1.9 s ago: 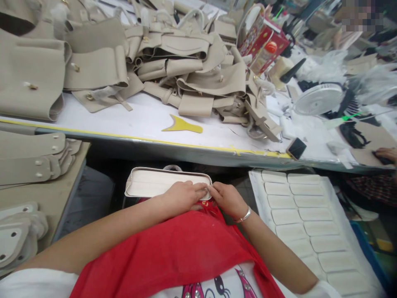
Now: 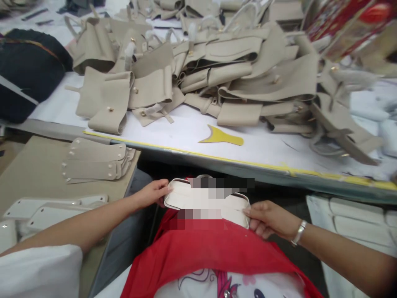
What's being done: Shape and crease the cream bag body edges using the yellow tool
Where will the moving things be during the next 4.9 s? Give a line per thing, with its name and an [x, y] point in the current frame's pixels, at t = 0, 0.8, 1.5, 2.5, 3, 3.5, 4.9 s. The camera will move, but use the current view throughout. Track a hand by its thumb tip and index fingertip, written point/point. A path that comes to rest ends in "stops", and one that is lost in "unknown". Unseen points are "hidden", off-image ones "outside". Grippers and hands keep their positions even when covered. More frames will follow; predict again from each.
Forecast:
cream bag body: [207, 202] [210, 213] [210, 214] [203, 211] [204, 212] [203, 217] [205, 212]
left hand: [174, 190]/[166, 193] [211, 204]/[221, 194] [210, 203]/[218, 202] [173, 193]/[182, 194] unknown
right hand: [239, 210]/[249, 223] [237, 213]/[231, 199] [235, 211]/[230, 208] [182, 195]/[190, 188] [210, 202]/[219, 200] [238, 244]/[234, 241] [236, 238]/[233, 240]

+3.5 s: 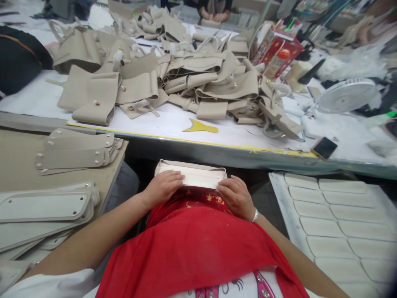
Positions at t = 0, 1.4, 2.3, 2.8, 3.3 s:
left hand: [180, 185]/[183, 185] [188, 185]/[191, 183] [187, 180]/[185, 182] [185, 181]/[184, 183] [185, 175]/[183, 179]
right hand: [219, 191]/[216, 190] [218, 190]/[216, 193] [217, 186]/[228, 180] [208, 185]/[206, 200] [196, 182]/[192, 189]

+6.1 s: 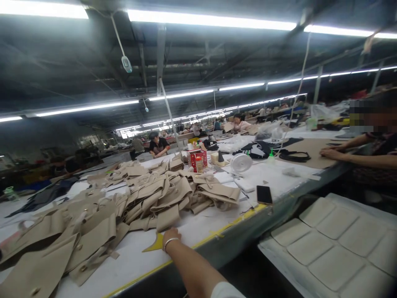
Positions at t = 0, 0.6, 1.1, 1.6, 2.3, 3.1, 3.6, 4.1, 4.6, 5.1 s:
yellow forked creasing tool: [157, 243] [181, 273] outside [218, 289] outside outside outside outside [192, 265] outside

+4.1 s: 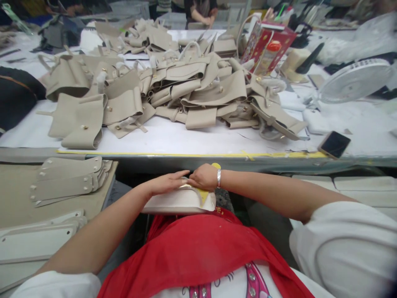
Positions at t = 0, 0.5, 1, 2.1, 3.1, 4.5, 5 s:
cream bag body: [179, 201] [179, 203] [175, 199] [174, 196] [168, 202] [173, 195] [176, 194]
yellow forked creasing tool: [205, 185] [216, 169] [239, 226] hidden [220, 177] [143, 174] [145, 175]
left hand: [188, 183]/[190, 176] [194, 199]/[192, 179] [210, 212]/[209, 184] [217, 195]/[209, 187] [208, 219]/[208, 192] [121, 188]/[148, 185] unknown
right hand: [186, 182]/[194, 183] [209, 162]/[211, 161] [232, 225]/[227, 219] unknown

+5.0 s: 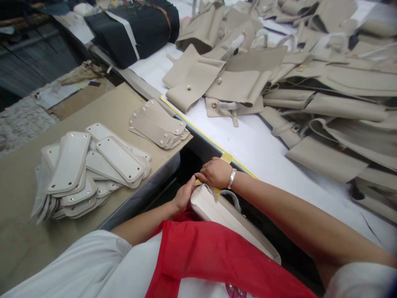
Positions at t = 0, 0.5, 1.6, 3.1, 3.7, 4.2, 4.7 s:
cream bag body: [234, 225] [237, 227] [235, 224] [221, 230] [215, 222] [233, 237] [233, 233]
yellow forked creasing tool: [216, 177] [221, 185] [228, 170] [224, 210] [223, 262] [191, 240] [180, 223]
right hand: [195, 175]/[205, 178] [199, 180]/[208, 184] [206, 177]/[217, 174] [212, 189]/[226, 200] [223, 248]/[222, 237] [194, 234]/[193, 234] [182, 215]/[181, 213]

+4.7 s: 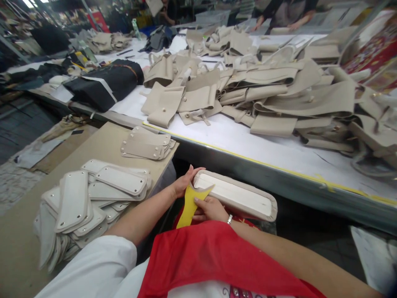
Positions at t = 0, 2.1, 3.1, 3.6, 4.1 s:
cream bag body: [234, 195] [235, 195] [237, 198] [236, 193] [240, 202]
yellow forked creasing tool: [192, 203] [233, 191] [303, 166] stops
left hand: [192, 164]/[206, 169] [204, 161]/[210, 163] [200, 181]/[202, 172] [205, 190]/[208, 172] [202, 199]/[205, 173]
right hand: [191, 198]/[190, 199] [266, 175]/[252, 186] [287, 205]/[275, 197] unknown

